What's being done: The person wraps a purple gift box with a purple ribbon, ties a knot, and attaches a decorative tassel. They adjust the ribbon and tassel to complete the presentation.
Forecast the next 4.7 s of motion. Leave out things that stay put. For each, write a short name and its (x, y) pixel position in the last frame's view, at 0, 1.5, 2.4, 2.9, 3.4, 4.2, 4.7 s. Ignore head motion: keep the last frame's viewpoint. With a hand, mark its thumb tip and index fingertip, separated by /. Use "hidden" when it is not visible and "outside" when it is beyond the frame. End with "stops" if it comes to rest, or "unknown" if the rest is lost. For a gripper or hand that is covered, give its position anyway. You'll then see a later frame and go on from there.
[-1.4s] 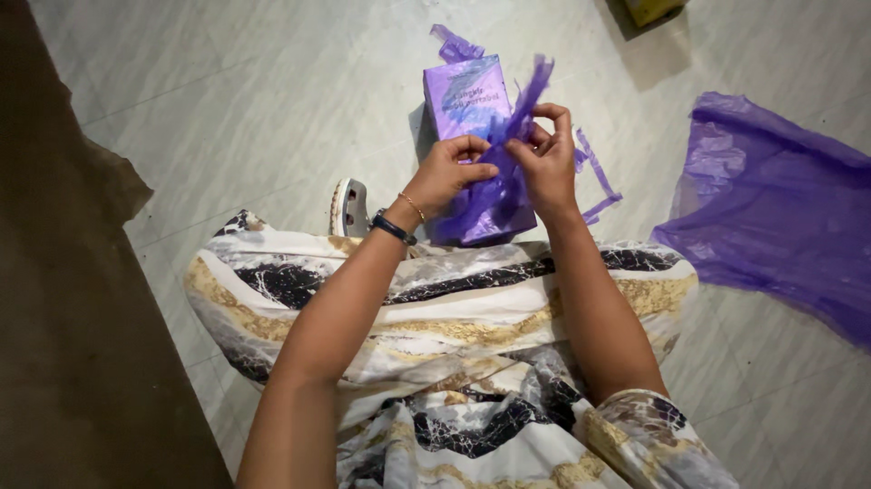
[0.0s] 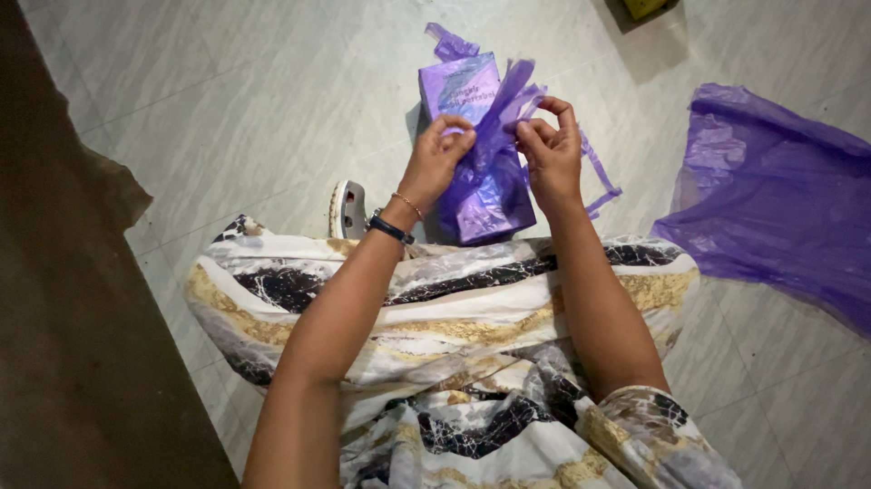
purple plastic ribbon strip: (490, 136) (472, 105) (452, 112) (446, 122) (475, 127) (473, 127) (481, 122)
small metal scissors: hidden (566, 92) (545, 115) (512, 125) (510, 114) (508, 117) (522, 112)
left hand: (478, 137)/(475, 129) (473, 127)/(463, 107) (443, 132)/(461, 124) (455, 128)/(419, 66) (489, 161)/(462, 73) (480, 135)/(482, 121) (460, 115)/(461, 110)
right hand: (520, 125)/(538, 102) (560, 104)/(566, 104) (531, 139)/(533, 116) (510, 147)/(510, 134) (496, 138)/(505, 125) (498, 138)/(505, 126) (507, 133)/(516, 123)

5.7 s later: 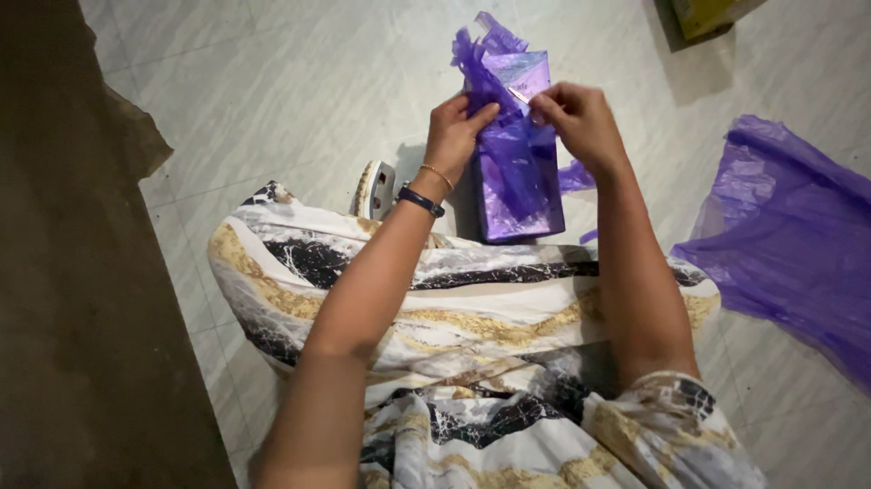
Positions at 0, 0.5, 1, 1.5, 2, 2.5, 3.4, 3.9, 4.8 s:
purple plastic ribbon strip: (501, 120) (523, 110) (530, 114) (533, 110) (548, 101) (524, 107) (531, 116) (528, 128) (499, 131)
left hand: (498, 107)/(499, 99) (517, 129)/(513, 102) (518, 135)/(502, 94) (522, 130)/(526, 97) (513, 110)/(508, 124) (514, 127)/(515, 95) (521, 131)/(511, 107) (517, 143)/(508, 135) (486, 109)/(481, 115)
right hand: (535, 107)/(536, 109) (525, 142)/(521, 133) (550, 120)/(567, 99) (538, 129)/(543, 108) (555, 114)/(567, 116) (529, 143)/(535, 134) (548, 118)/(543, 124) (534, 140)/(547, 99) (559, 108)/(557, 105)

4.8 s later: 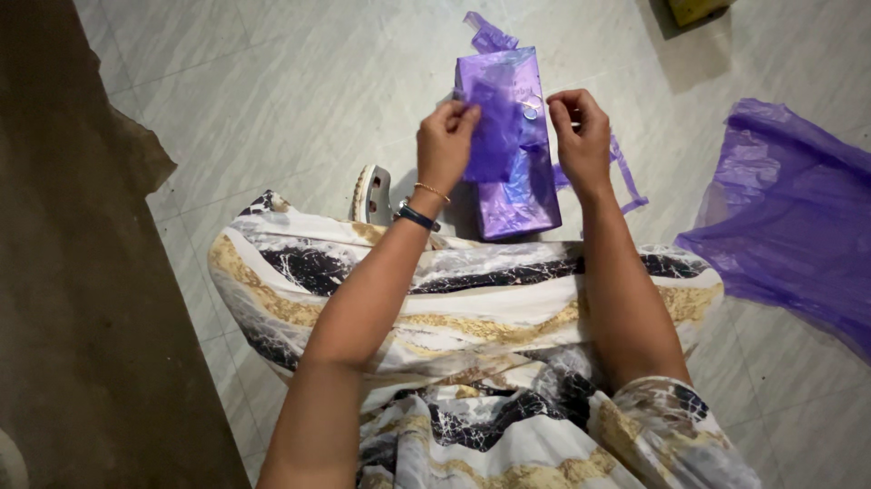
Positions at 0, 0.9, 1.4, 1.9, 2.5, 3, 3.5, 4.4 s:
purple plastic ribbon strip: (491, 132) (479, 137) (471, 124) (475, 93) (482, 151) (516, 108) (505, 112) (505, 90)
small metal scissors: (527, 110) (531, 115) (530, 130) (552, 134) (549, 129) (569, 112) (536, 117) hidden
left hand: (477, 111)/(472, 117) (470, 119)/(455, 88) (455, 114)/(435, 76) (455, 114)/(433, 79) (476, 175)/(461, 151) (495, 142)/(491, 56) (489, 152)/(465, 96) (488, 129)/(491, 116)
right hand: (550, 106)/(548, 103) (540, 122)/(542, 106) (550, 138)/(541, 122) (562, 129)/(557, 120) (549, 147)/(543, 140) (562, 144)/(563, 129) (532, 147)/(538, 133) (525, 114)/(534, 103)

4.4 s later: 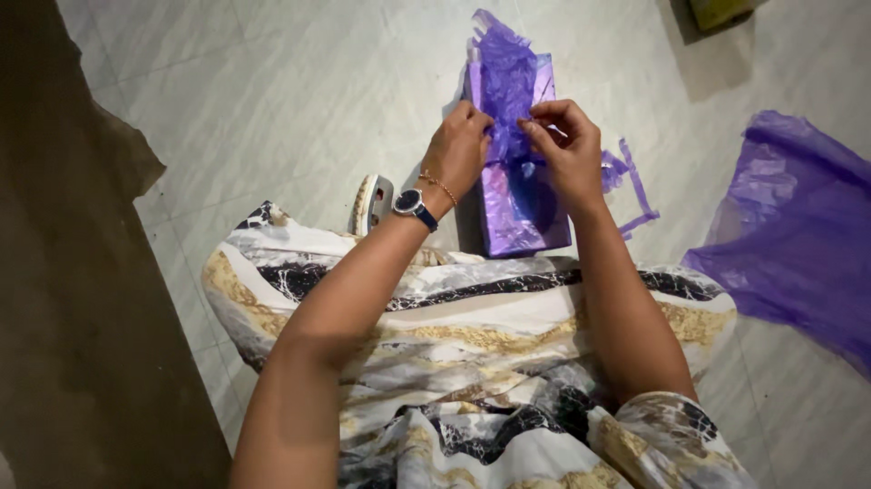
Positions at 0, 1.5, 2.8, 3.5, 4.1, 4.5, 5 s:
purple plastic ribbon strip: (506, 98) (490, 120) (503, 122) (508, 126) stops
small metal scissors: hidden (526, 144) (522, 185) (513, 194) stops
left hand: (489, 136)/(491, 123) (484, 158)/(477, 161) (485, 176)/(498, 131) (491, 181)/(499, 136) stops
right hand: (526, 122)/(535, 111) (522, 160)/(524, 152) (525, 185)/(522, 179) (517, 188)/(507, 196) stops

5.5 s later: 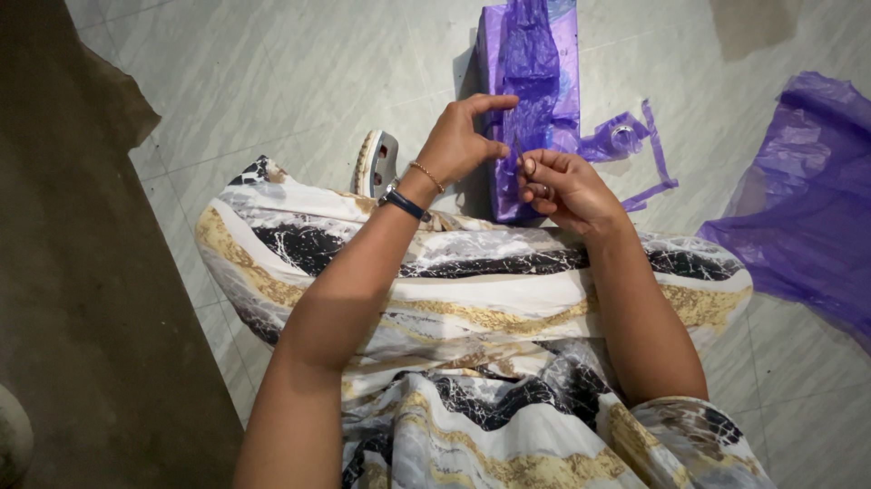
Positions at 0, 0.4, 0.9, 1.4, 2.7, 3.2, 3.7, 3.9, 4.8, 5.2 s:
left hand: (507, 155)/(518, 102) (509, 157)/(519, 104) (510, 160)/(517, 107) (508, 131)/(510, 113) (509, 144)/(516, 101) (510, 146)/(515, 95) stops

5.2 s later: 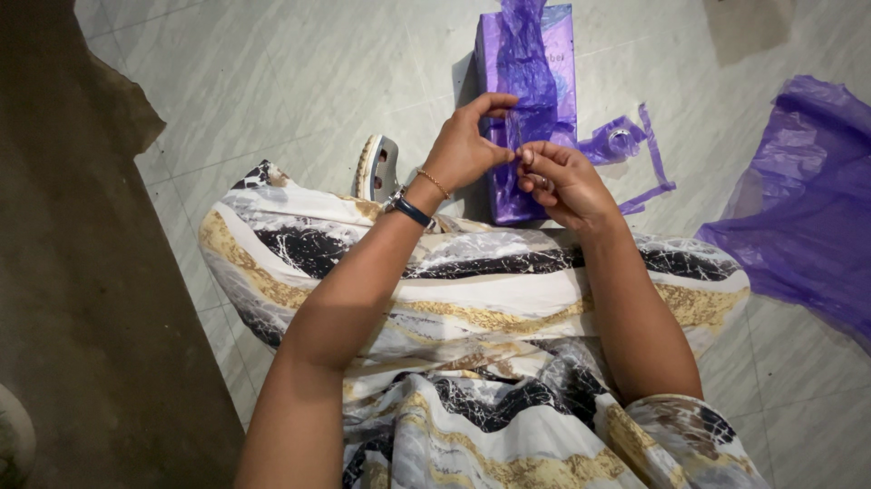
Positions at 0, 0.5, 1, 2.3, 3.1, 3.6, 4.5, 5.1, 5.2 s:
small metal scissors: (524, 156) (524, 156) (526, 160) (549, 131) (526, 166) (520, 178) stops
left hand: (508, 155)/(514, 102) (508, 154)/(512, 103) (501, 143)/(507, 101) (518, 145)/(503, 109) (498, 161)/(508, 136) (496, 157)/(506, 128) (497, 160)/(506, 123) stops
right hand: (528, 151)/(522, 155) (527, 152)/(522, 153) (529, 158)/(523, 158) (556, 134)/(546, 136) (532, 161)/(526, 163) (525, 176)/(519, 184) stops

